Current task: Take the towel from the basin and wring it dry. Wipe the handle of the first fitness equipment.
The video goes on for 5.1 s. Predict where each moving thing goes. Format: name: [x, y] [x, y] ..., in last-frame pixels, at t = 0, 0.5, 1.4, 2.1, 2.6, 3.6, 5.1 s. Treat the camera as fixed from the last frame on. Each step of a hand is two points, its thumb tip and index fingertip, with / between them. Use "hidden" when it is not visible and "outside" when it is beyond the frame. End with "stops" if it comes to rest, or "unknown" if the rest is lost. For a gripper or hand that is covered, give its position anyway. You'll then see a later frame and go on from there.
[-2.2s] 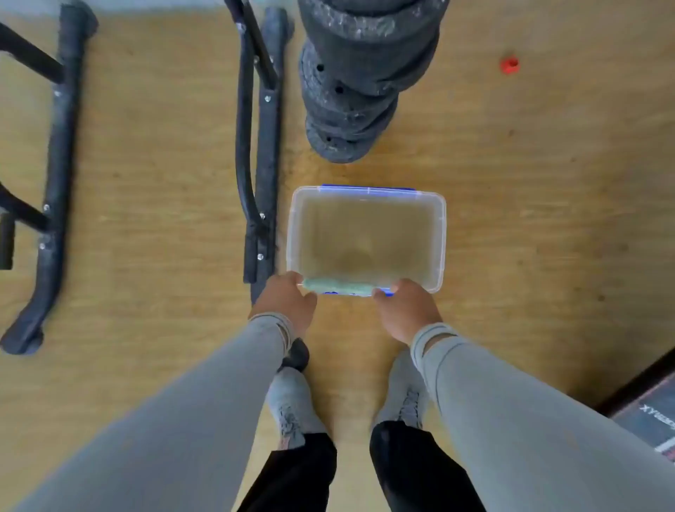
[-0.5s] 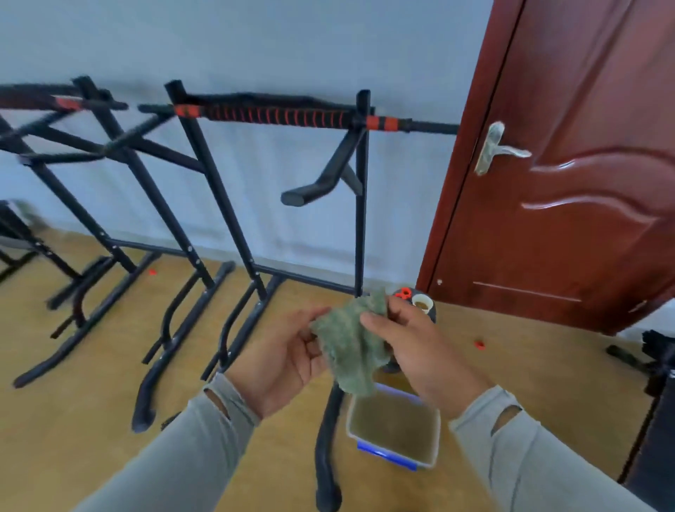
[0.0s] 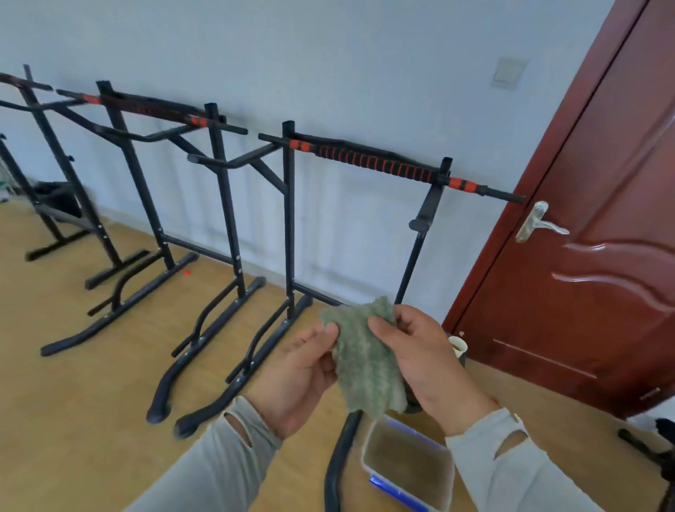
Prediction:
green striped towel: [365, 357] [354, 321] [306, 240] [289, 174] [351, 148] [477, 180] [538, 177]
black and red padded bar: [374, 164] [374, 164] [374, 164] [374, 164] [374, 164] [362, 176] [372, 182]
left hand: [336, 327]/[354, 332] [343, 296]/[363, 304] [282, 220]/[271, 230] [287, 150]/[290, 161] [346, 136]/[350, 133] [447, 174]/[447, 170] [456, 178]/[456, 179]
right hand: [369, 318]/[368, 318] [356, 300]/[357, 308] [327, 241]/[334, 245] [303, 160]/[295, 166] [365, 147]/[353, 143] [479, 189]/[481, 175] [544, 184]/[542, 183]

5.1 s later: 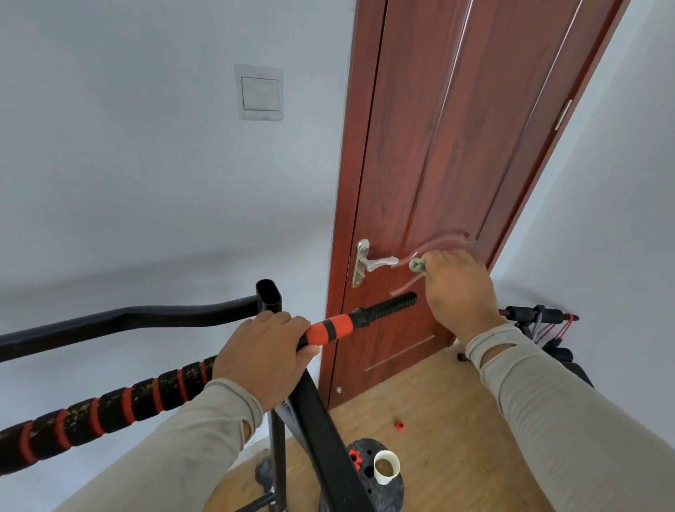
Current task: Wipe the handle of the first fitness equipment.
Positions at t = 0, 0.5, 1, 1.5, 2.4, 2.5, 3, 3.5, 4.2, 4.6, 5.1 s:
green striped towel: [418, 265] [385, 305] [361, 305] [343, 303] [413, 294] [387, 288] [422, 323] [408, 314] [380, 314] [372, 280] [264, 299]
black and red padded bar: [111, 412] [111, 411] [112, 410] [113, 411] [112, 409] [111, 410] [111, 410] [113, 408] [86, 418] [80, 423] [0, 473]
left hand: [320, 338]/[309, 326] [320, 337]/[309, 323] [320, 339]/[308, 324] [321, 338]/[308, 324] [320, 338]/[309, 324] [321, 338]/[310, 324] [322, 339]/[310, 324] [322, 339]/[310, 325] [320, 339]/[308, 325] [329, 336]/[313, 297] [234, 247]/[250, 279]
right hand: [435, 274]/[430, 273] [387, 300]/[380, 305] [368, 312]/[367, 322] [346, 307]/[350, 319] [422, 290]/[428, 296] [395, 294]/[390, 303] [449, 293]/[446, 309] [430, 321]/[429, 303] [386, 310]/[388, 311] [400, 234]/[388, 260] [303, 231]/[277, 255]

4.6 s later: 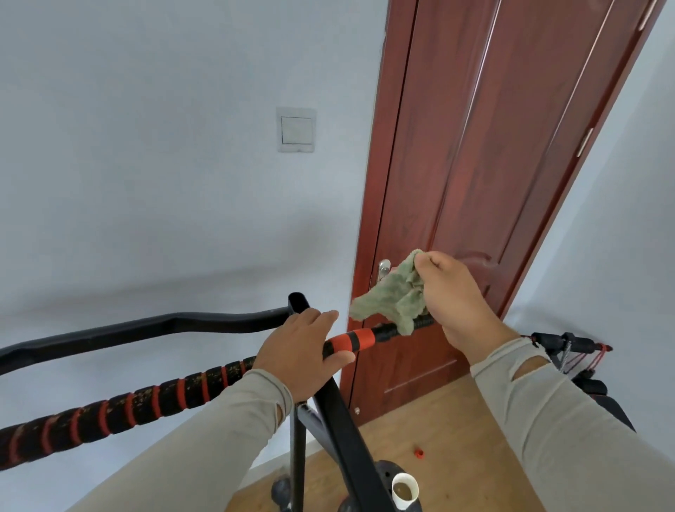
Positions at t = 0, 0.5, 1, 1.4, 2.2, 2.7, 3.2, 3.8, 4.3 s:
green striped towel: [393, 296] [302, 305] [285, 320] [286, 302] [278, 286] [268, 281] [254, 299] [239, 357] [239, 495]
black and red padded bar: [142, 406] [103, 429] stops
left hand: [353, 345]/[339, 310] [282, 260]/[293, 287] [272, 316]/[263, 292] [237, 329]/[265, 316] [214, 318]/[195, 277] [146, 287]/[189, 280] [142, 277]/[168, 284] [190, 343]/[189, 322] [251, 474]/[236, 447]
right hand: [419, 255]/[408, 278] [336, 250]/[312, 269] [278, 245]/[269, 258] [282, 235]/[274, 239] [327, 230]/[311, 238] [326, 231]/[311, 245] [309, 257]/[316, 280] [259, 329]/[236, 330] [227, 496]/[228, 465]

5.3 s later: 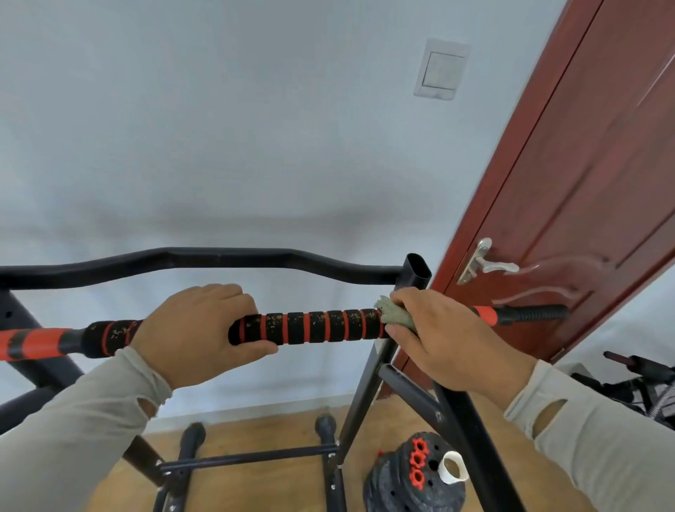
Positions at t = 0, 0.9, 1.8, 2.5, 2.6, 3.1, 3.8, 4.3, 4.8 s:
green striped towel: [393, 312] [394, 305] [388, 300] [444, 296] [403, 290] [436, 359] [404, 422] [349, 318] [266, 310]
black and red padded bar: [258, 328] [245, 331] [247, 331] [259, 331] [257, 330] [258, 330] [260, 330] [237, 332] [224, 337]
left hand: [278, 344]/[254, 326] [272, 339]/[245, 324] [273, 340]/[248, 323] [274, 341]/[250, 322] [274, 341]/[250, 322] [275, 341]/[252, 321] [275, 342]/[250, 324] [271, 345]/[252, 318] [172, 352]/[153, 333]
right hand: [390, 324]/[392, 312] [427, 333]/[404, 301] [397, 314]/[388, 317] [465, 309]/[445, 304] [421, 306]/[398, 300] [456, 337]/[437, 350] [419, 394]/[406, 399] [357, 330]/[348, 316] [267, 314]/[263, 325]

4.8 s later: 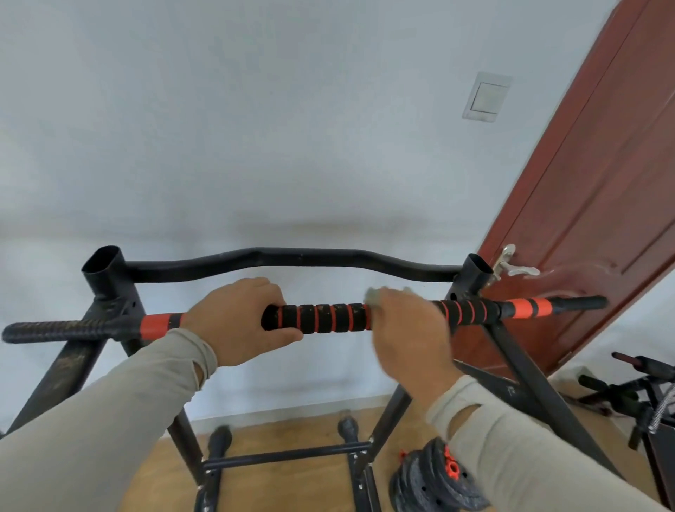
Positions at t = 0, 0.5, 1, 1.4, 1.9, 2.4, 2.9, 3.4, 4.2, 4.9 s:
green striped towel: [374, 297] [386, 296] [307, 309] [308, 309] [237, 301] [338, 272] [297, 299] [266, 310] [316, 310] [268, 307]
black and red padded bar: [348, 318] [347, 318] [391, 314] [378, 315] [353, 316] [345, 317] [354, 315] [353, 317] [363, 315] [366, 317]
left hand: [301, 331]/[279, 317] [300, 331]/[278, 315] [298, 335]/[283, 300] [201, 343]/[191, 318] [206, 331]/[178, 329] [208, 331]/[180, 327] [209, 319]/[200, 320] [206, 317]/[196, 321] [209, 315]/[196, 323] [225, 314]/[213, 318]
right hand: [378, 300]/[370, 310] [426, 325]/[416, 315] [315, 337]/[321, 308] [319, 341]/[321, 302] [228, 312]/[233, 306] [340, 277]/[338, 279] [286, 300]/[305, 316] [310, 336]/[280, 295] [358, 336]/[332, 298] [301, 328]/[280, 303]

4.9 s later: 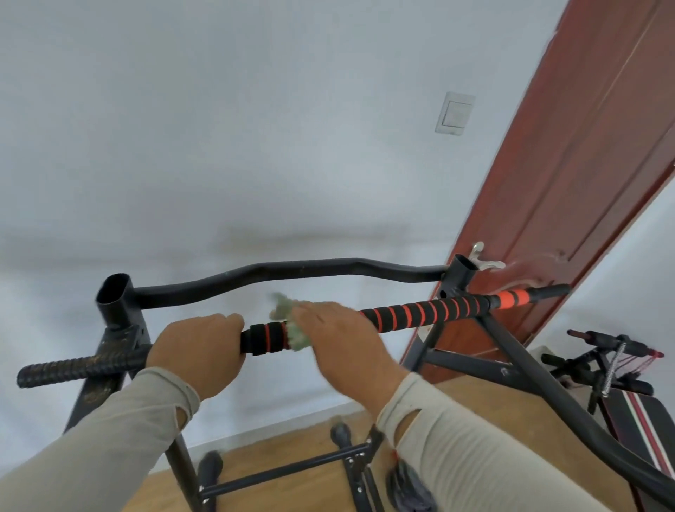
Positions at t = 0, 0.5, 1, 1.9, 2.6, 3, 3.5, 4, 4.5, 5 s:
green striped towel: [289, 320] [419, 294] [381, 305] [257, 340] [257, 344] [422, 294] [450, 287] [342, 308] [433, 293] [310, 309]
black and red padded bar: [380, 320] [369, 323] [370, 322] [380, 319] [383, 317] [364, 317] [370, 318] [378, 316] [365, 316] [372, 315]
left hand: [244, 331]/[234, 336] [253, 335]/[244, 335] [247, 334]/[237, 338] [236, 334]/[227, 330] [249, 334]/[237, 333] [245, 335]/[234, 332] [260, 349]/[238, 334] [276, 349]/[238, 337] [246, 341]/[236, 340] [241, 337]/[229, 333]
right hand: [322, 337]/[300, 315] [439, 312]/[422, 310] [413, 320]/[377, 297] [277, 353]/[259, 320] [275, 347]/[266, 321] [451, 318]/[426, 284] [455, 301]/[441, 284] [369, 333]/[346, 302] [420, 316]/[416, 300] [341, 337]/[320, 306]

